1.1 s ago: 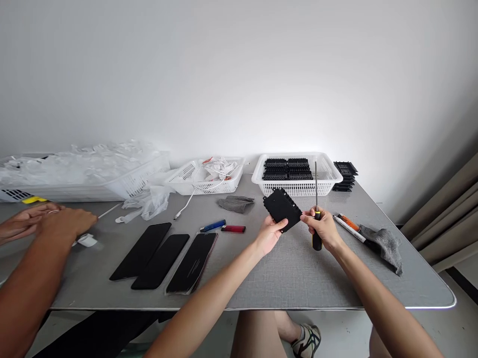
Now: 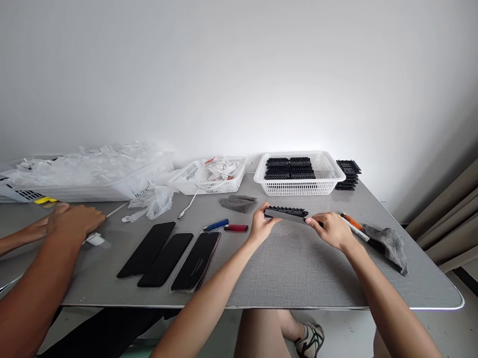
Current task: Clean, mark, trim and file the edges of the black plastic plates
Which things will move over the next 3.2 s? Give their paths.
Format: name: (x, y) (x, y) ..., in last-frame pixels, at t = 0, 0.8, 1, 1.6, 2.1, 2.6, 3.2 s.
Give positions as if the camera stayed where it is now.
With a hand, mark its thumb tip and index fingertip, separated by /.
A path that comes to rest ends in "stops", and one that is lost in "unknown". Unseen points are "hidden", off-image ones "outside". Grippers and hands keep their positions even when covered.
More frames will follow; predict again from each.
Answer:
black plastic plate: (287, 212) (286, 212) (286, 212) (274, 206) stops
metal file with black handle: (302, 220) (306, 220) (307, 221) (318, 216) (316, 216) (324, 208) (334, 228)
left hand: (284, 217)/(273, 215) (284, 216)/(272, 216) (284, 217)/(270, 215) (273, 208)/(260, 211) (273, 208)/(260, 211) (272, 207)/(262, 206) (270, 205)/(264, 201)
right hand: (306, 220)/(319, 233) (310, 218)/(327, 232) (310, 218)/(327, 231) (320, 214)/(338, 227) (319, 215)/(337, 225) (319, 212)/(330, 224) (337, 237)/(337, 236)

